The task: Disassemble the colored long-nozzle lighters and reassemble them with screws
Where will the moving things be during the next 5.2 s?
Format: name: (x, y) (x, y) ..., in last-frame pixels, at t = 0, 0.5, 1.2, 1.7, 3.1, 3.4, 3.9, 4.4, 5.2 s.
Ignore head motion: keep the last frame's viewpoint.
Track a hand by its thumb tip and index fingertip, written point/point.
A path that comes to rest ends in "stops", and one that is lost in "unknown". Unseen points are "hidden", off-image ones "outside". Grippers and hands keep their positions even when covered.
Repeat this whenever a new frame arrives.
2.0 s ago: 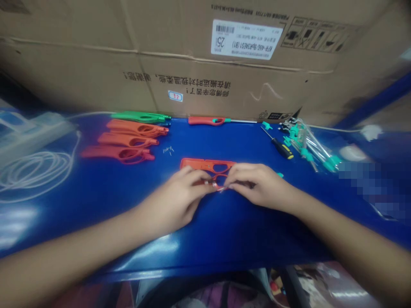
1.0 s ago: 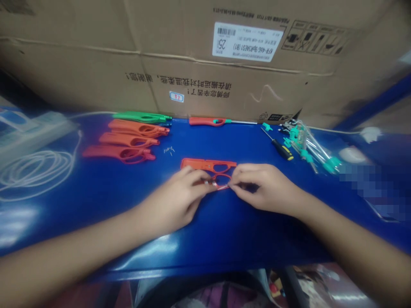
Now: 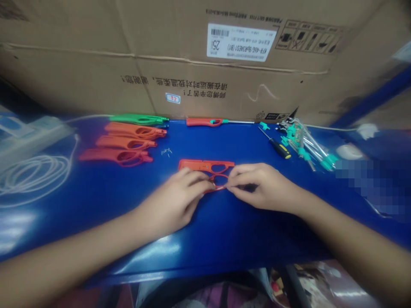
teal plastic trigger: hidden hidden hidden hidden (223, 175) (222, 180) (219, 182) (218, 184) (216, 188)
left hand: (204, 193)/(219, 189) (206, 194)/(218, 189) (204, 193)/(215, 187) (201, 191)/(214, 184) (206, 190)/(214, 180) (206, 190)/(213, 175) (206, 190)/(215, 176) (207, 191)/(214, 183) (208, 192)/(212, 187)
right hand: (233, 189)/(227, 193) (232, 189)/(224, 192) (236, 175)/(235, 181) (289, 142)/(291, 143) (234, 178)/(231, 180) (233, 181)/(229, 183) (229, 184)/(228, 185) (227, 186)/(226, 188) (230, 193)/(228, 195)

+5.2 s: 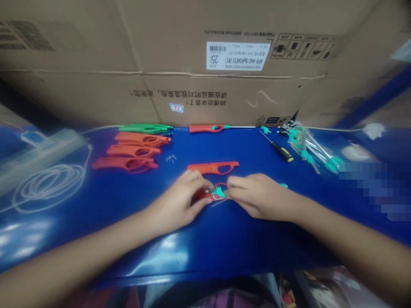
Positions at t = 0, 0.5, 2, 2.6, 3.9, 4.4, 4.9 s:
small piezo igniter with wire: hidden hidden (285, 133) (219, 182) (213, 187) stops
left hand: (211, 197)/(215, 192) (210, 200)/(221, 190) (206, 200)/(213, 194) (217, 194)/(222, 190) (211, 188)/(208, 197) stops
right hand: (232, 197)/(231, 199) (235, 199)/(229, 197) (278, 141)/(282, 139) (223, 194)/(220, 179) (225, 195)/(227, 196) (223, 192)/(226, 195) (223, 192)/(225, 195)

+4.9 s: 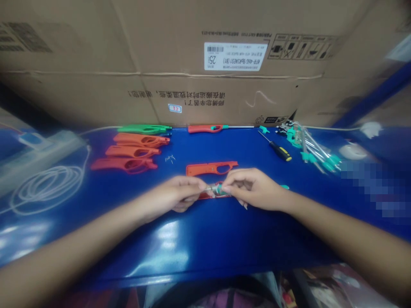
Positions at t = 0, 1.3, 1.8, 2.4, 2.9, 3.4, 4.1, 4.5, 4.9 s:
left hand: (210, 186)/(205, 196) (214, 189)/(213, 198) (215, 191)/(215, 198) (215, 188)/(207, 201) (215, 187)/(205, 202) (214, 185)/(203, 201) (215, 186)/(205, 205) (215, 185)/(204, 202) (214, 185)/(207, 200)
right hand: (222, 191)/(223, 195) (222, 192)/(223, 196) (221, 192)/(223, 196) (220, 186)/(223, 187) (219, 186)/(224, 188) (221, 184)/(225, 185) (221, 183)/(226, 185) (221, 182)/(223, 186) (222, 182)/(221, 184)

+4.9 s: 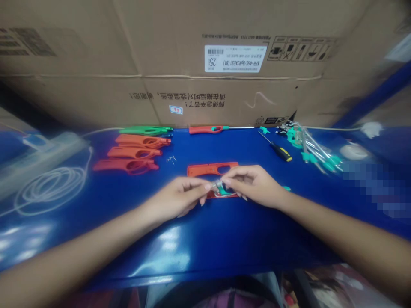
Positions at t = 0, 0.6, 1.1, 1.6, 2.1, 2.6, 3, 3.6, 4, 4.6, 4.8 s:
small piezo igniter with wire: (216, 185) (217, 185) (215, 187) (212, 192) (211, 192) stops
left hand: (214, 185)/(208, 201) (216, 187)/(214, 201) (210, 191)/(210, 190) (204, 198)/(205, 196) (201, 199)/(204, 197) stops
right hand: (222, 182)/(221, 184) (222, 184)/(225, 186) (226, 181)/(225, 183) (226, 180)/(225, 183) (228, 181)/(224, 185) (230, 205)/(211, 196) (232, 211)/(213, 198) (235, 193)/(233, 195) (233, 196)/(231, 196) (228, 202)/(215, 198) (226, 204)/(213, 197)

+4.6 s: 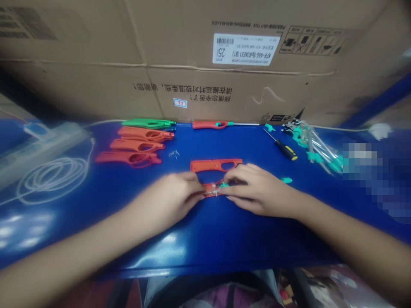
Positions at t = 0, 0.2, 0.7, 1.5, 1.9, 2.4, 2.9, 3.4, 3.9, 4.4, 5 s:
red lighter body half with long metal nozzle: (222, 189) (222, 189) (222, 190) (222, 189) (223, 189) (227, 189) (227, 189) (227, 189) (230, 184) stops
red lighter cover half: (215, 164) (215, 164) (215, 164) (215, 164) (215, 164) (215, 164) (215, 164) (215, 164) (216, 165) (221, 155) (225, 165)
teal plastic trigger: (224, 185) (224, 185) (225, 186) hidden hidden (233, 187) (233, 185) (233, 184) stops
small piezo igniter with wire: (214, 190) (213, 190) (214, 190) (215, 190) (216, 190) (219, 190) (220, 190) (220, 190) (222, 185) stops
left hand: (203, 195)/(208, 195) (203, 195)/(209, 195) (203, 195)/(209, 196) (203, 195)/(211, 196) (204, 195)/(212, 195) (207, 195)/(215, 195) (207, 196)/(215, 195) (208, 195)/(215, 193) (208, 191)/(213, 188) (208, 184)/(217, 166) (206, 177)/(212, 162)
right hand: (232, 199)/(218, 194) (230, 201)/(217, 193) (231, 199)/(219, 196) (226, 190)/(219, 195) (226, 188)/(218, 190) (225, 189)/(226, 192) (226, 190)/(224, 194) (226, 187)/(225, 192) (245, 168)/(238, 167) (242, 162)/(247, 164) (250, 159)/(247, 159)

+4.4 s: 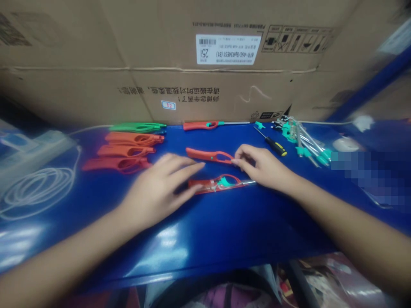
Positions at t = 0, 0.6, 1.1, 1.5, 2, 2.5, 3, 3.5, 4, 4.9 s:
red lighter body half with long metal nozzle: (221, 185) (221, 185) (221, 185) (218, 188) (217, 188) (220, 187) (220, 183) (220, 176) (218, 191) (216, 187)
red lighter cover half: (212, 156) (215, 166) (219, 178) (217, 183) (216, 184) (218, 182) (217, 180) (217, 173) (211, 188) (211, 185)
left hand: (198, 186)/(206, 167) (195, 180)/(201, 163) (206, 191)/(209, 174) (204, 192)/(208, 180) (201, 193)/(207, 181) (201, 193)/(206, 182) (202, 189)/(206, 181) (198, 182)/(203, 171) (203, 198)/(206, 182) (203, 196)/(207, 186)
right hand: (232, 161)/(237, 163) (238, 159)/(236, 158) (232, 186)/(222, 172) (228, 191)/(222, 179) (227, 191)/(221, 179) (231, 188)/(218, 177) (227, 184)/(221, 183) (227, 179)/(233, 176) (224, 196)/(221, 184) (229, 188)/(226, 183)

